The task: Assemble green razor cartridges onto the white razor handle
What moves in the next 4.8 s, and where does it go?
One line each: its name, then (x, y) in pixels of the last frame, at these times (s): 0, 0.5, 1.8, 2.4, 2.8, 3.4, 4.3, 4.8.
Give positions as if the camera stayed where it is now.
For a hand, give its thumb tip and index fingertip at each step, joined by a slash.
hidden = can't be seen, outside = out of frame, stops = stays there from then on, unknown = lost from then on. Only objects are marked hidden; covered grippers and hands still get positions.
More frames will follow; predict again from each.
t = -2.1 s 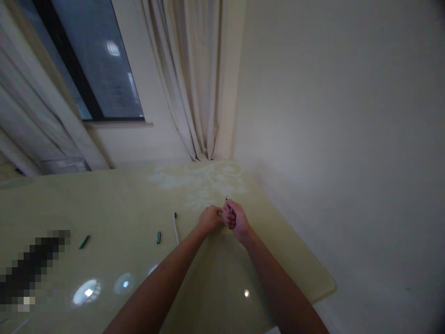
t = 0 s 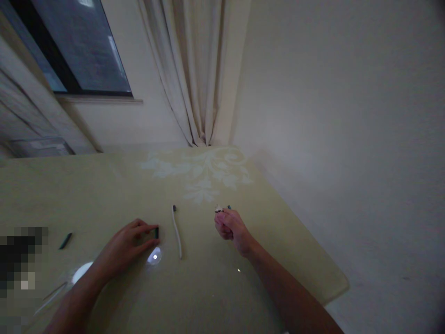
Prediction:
white and black razor handle: (220, 212) (214, 219) (203, 240) (211, 239) (209, 251) (207, 270) (203, 230) (197, 242)
green razor cartridge: (156, 233) (168, 234) (194, 256) (196, 249) (195, 248) (191, 253) (184, 237) (183, 240)
left hand: (157, 239)/(159, 229) (171, 242)/(169, 226) (192, 263)/(193, 244) (186, 247)/(190, 229) (190, 243)/(192, 263) (193, 255)/(198, 259) (185, 242)/(189, 229) (187, 249)/(188, 229)
right hand: (217, 214)/(223, 225) (205, 221)/(213, 233) (193, 256)/(192, 256) (195, 257)/(196, 248) (199, 261)/(196, 248) (196, 261)/(188, 250) (203, 229)/(201, 245) (197, 241)/(200, 258)

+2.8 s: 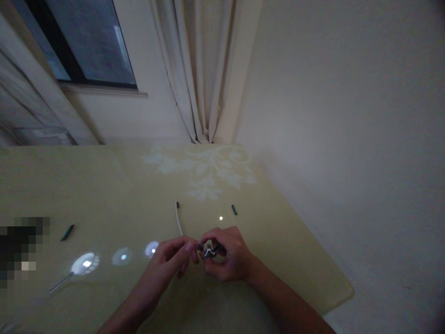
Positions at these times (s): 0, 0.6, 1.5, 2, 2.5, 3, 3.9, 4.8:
white and black razor handle: (213, 250) (211, 270) (208, 229) (202, 241) stops
green razor cartridge: (200, 248) (196, 252) (189, 235) (188, 238) (190, 241) stops
left hand: (195, 242)/(196, 261) (198, 254)/(202, 258) (190, 241)/(193, 227) (191, 248)/(192, 227) (194, 252)/(193, 229) stops
right hand: (203, 260)/(200, 247) (200, 261)/(192, 248) (208, 228)/(205, 244) (202, 241)/(204, 257) (202, 242)/(205, 259) (202, 240)/(198, 261) (198, 247)/(194, 261) (197, 251)/(195, 261)

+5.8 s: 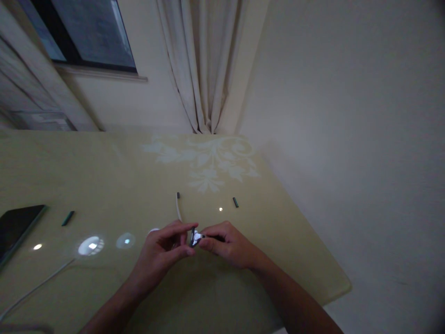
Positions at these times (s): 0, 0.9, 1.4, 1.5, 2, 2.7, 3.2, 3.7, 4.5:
white and black razor handle: (204, 238) (204, 239) (205, 237) (204, 237) (205, 237) (207, 236) (203, 240) (202, 240) (199, 229)
green razor cartridge: (193, 238) (192, 239) (192, 237) (192, 236) (192, 237) (192, 233) (191, 234) (191, 242) (183, 222)
left hand: (197, 247)/(197, 227) (197, 249)/(198, 229) (196, 247)/(197, 225) (195, 246)/(196, 225) (196, 247)/(198, 226) (194, 245)/(196, 216) (193, 237)/(194, 236) (191, 243)/(196, 241) (180, 224)/(185, 219)
right hand: (197, 244)/(210, 254) (195, 249)/(199, 257) (195, 246)/(199, 254) (195, 246)/(199, 254) (195, 245)/(196, 254) (193, 242)/(202, 252) (194, 244)/(198, 246) (193, 240)/(196, 237) (193, 238)/(193, 230)

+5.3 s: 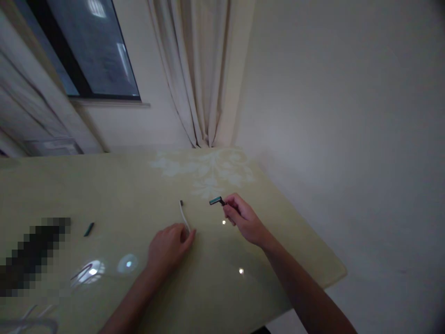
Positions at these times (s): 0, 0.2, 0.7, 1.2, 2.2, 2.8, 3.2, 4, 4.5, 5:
white and black razor handle: (225, 206) (237, 201) (248, 207) (247, 210) (247, 206) stops
green razor cartridge: (236, 205) (236, 205) (236, 205) (236, 205) (236, 205) (236, 205) (232, 206) (217, 228) stops
green razor cartridge: (216, 200) (228, 194) (238, 193) stops
white toothbrush with dark bristles: (186, 221) (184, 220) (185, 219) (187, 219) (229, 213) (262, 197) (261, 197) (228, 215) stops
left hand: (193, 230)/(184, 243) (188, 231)/(183, 242) (186, 230)/(181, 244) (186, 231)/(180, 246) (221, 228)/(214, 242) (233, 213)/(229, 206) (233, 209)/(229, 205) (217, 235)/(213, 225) (216, 238)/(216, 224) (215, 236)/(214, 221)
right hand: (223, 207)/(223, 209) (234, 200)/(234, 204) (243, 201)/(243, 203) (243, 204)/(243, 205) (234, 207)/(224, 218) (252, 189)/(251, 203) (251, 190)/(250, 202) (216, 225)/(218, 232) (218, 226)/(220, 230) (221, 219)/(218, 231)

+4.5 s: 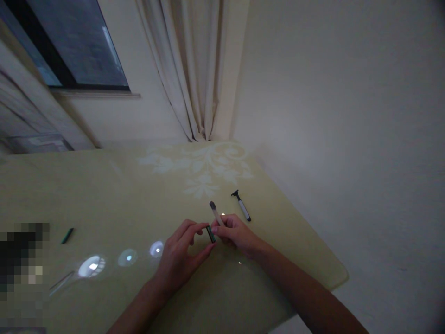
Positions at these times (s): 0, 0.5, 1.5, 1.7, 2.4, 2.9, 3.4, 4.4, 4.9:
green razor cartridge: (211, 234) (207, 233) (203, 231) (203, 231) (201, 227) (202, 227) (202, 227) (206, 232) (208, 234)
white toothbrush with dark bristles: (220, 219) (218, 218) (217, 225) (220, 224) (217, 227) (217, 229) (218, 225) (223, 220) (224, 221)
left hand: (209, 241)/(208, 226) (207, 240)/(205, 223) (203, 237)/(201, 221) (203, 236)/(201, 221) (202, 236)/(201, 221) (202, 235)/(201, 220) (204, 236)/(202, 221) (207, 238)/(204, 222) (208, 242)/(205, 224)
right hand: (210, 229)/(213, 232) (213, 222)/(211, 234) (217, 227)/(208, 223) (219, 225)/(209, 221) (219, 230)/(210, 219) (218, 232)/(209, 221) (219, 229)/(210, 218) (221, 224)/(215, 215) (222, 226)/(216, 216)

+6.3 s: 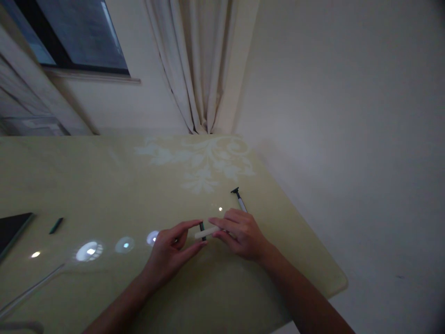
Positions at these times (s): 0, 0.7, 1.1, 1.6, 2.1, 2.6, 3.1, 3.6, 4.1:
white toothbrush with dark bristles: (216, 230) (220, 225) (219, 225) (218, 224) (220, 221) (218, 223) (214, 225) (216, 224) (218, 219)
right hand: (214, 234)/(210, 221) (218, 230)/(212, 216) (219, 230)/(213, 216) (218, 227)/(212, 215) (218, 226)/(213, 213) (215, 228)/(210, 216) (213, 229)/(208, 218) (215, 228)/(210, 217) (215, 224)/(209, 216)

